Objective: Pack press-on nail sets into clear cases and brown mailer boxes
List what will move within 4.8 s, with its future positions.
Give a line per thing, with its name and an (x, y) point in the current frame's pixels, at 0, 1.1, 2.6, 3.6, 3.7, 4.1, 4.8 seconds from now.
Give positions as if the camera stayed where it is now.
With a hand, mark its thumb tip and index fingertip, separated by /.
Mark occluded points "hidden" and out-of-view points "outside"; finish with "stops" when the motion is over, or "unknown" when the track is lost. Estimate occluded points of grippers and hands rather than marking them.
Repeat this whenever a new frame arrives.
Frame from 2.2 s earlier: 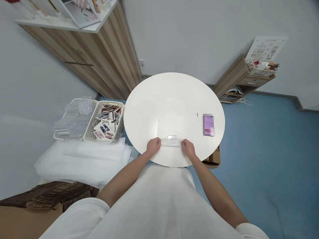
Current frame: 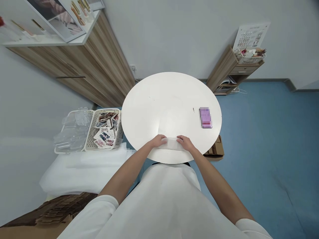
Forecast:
white foam wrapping sheet: (172, 139) (172, 140) (170, 137) (170, 141) (170, 139) (170, 135) (171, 133)
left hand: (166, 142)/(167, 141) (167, 149)/(171, 143) (158, 137)/(158, 135) (167, 146)/(167, 141) (165, 142)/(165, 137) (160, 134)/(159, 134) (170, 146)/(173, 136)
right hand: (178, 140)/(176, 138) (176, 150)/(174, 145) (183, 135)/(185, 130) (176, 147)/(175, 142) (175, 142)/(175, 140) (178, 133)/(179, 133) (179, 136)/(187, 132)

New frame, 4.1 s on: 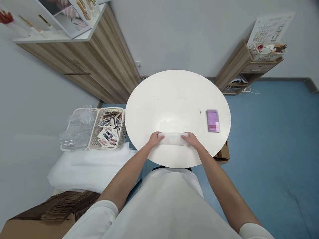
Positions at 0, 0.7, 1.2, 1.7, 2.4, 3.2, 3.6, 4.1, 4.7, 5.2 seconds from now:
white foam wrapping sheet: (173, 137) (175, 134) (173, 134) (170, 133) (167, 135) (168, 131) (168, 133) (168, 132) (168, 140) (169, 145)
left hand: (164, 136)/(163, 135) (174, 149)/(177, 139) (176, 153)/(180, 141) (176, 151)/(177, 138) (164, 146)/(157, 137) (169, 142)/(169, 140) (172, 152)/(173, 146) (168, 146)/(171, 139) (168, 151)/(169, 139) (166, 151)/(167, 147)
right hand: (183, 136)/(183, 135) (183, 139)/(192, 134) (183, 135)/(184, 135) (180, 136)/(179, 136) (174, 144)/(176, 134) (171, 146)/(170, 135) (171, 140)/(171, 134) (174, 143)/(172, 133) (174, 153)/(168, 141) (173, 146)/(172, 146)

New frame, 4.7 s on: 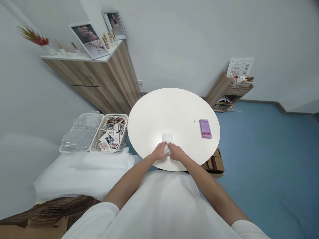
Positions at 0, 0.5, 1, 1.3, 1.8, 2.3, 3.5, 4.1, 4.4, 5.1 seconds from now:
white foam wrapping sheet: (167, 144) (168, 148) (168, 148) (169, 147) (169, 147) (167, 147) (136, 129) stops
left hand: (168, 155)/(168, 144) (165, 154)/(167, 152) (163, 151)/(163, 146) (164, 151)/(166, 147) (164, 151)/(164, 148) (164, 152)/(163, 149) (135, 138)/(131, 132) (136, 163)/(137, 160) (115, 186)/(116, 180) outside
right hand: (172, 156)/(167, 146) (172, 150)/(171, 150) (173, 147)/(173, 141) (174, 153)/(172, 147) (174, 156)/(172, 146) (175, 153)/(173, 146) (139, 138)/(142, 129) (150, 154)/(150, 148) (133, 169)/(130, 166) (61, 221)/(57, 222)

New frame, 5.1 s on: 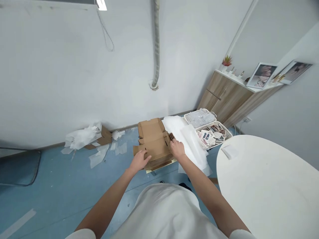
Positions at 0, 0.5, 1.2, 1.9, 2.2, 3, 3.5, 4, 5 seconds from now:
brown cardboard mailer box: (152, 139) (153, 135) (153, 133) (210, 144) (260, 183) (273, 208) (271, 207) (270, 204) (259, 203)
left hand: (152, 156)/(149, 153) (157, 153)/(158, 156) (157, 154)/(154, 144) (188, 155)/(182, 145) (229, 177)/(228, 170) (247, 190)/(247, 186) (248, 215)/(256, 211) (252, 209)/(261, 197) (236, 201)/(247, 185)
right hand: (174, 147)/(171, 145) (172, 142)/(174, 139) (172, 138)/(170, 130) (242, 161)/(239, 161) (303, 222)/(299, 211) outside outside (300, 223)/(295, 218) (255, 228)/(267, 213)

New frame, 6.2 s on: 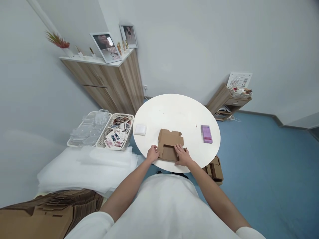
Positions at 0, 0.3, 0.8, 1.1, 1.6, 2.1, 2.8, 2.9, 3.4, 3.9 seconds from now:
left hand: (158, 152)/(157, 148) (159, 154)/(158, 149) (158, 155)/(158, 150) (158, 153)/(157, 148) (163, 161)/(161, 142) (166, 159)/(163, 140) stops
right hand: (176, 165)/(174, 146) (176, 163)/(175, 145) (174, 165)/(174, 144) (174, 165)/(173, 145) (174, 162)/(176, 143) (183, 149)/(184, 147) (186, 156)/(186, 143) (185, 158)/(184, 144) (182, 155)/(186, 143) (182, 159)/(182, 148)

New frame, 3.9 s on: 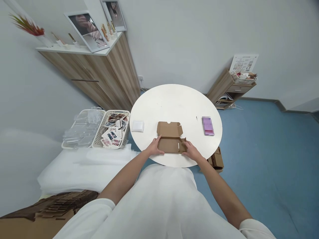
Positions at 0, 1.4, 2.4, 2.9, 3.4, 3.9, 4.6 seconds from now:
brown cardboard mailer box: (169, 138) (169, 134) (178, 135) (179, 134) (179, 127) stops
left hand: (165, 154)/(160, 135) (164, 149)/(156, 134) (171, 148)/(169, 141) unknown
right hand: (183, 154)/(182, 143) (180, 144)/(181, 138) (187, 145)/(188, 142) (187, 141)/(190, 139) (188, 139)/(189, 136) (164, 138)/(166, 133) (140, 133)/(141, 127)

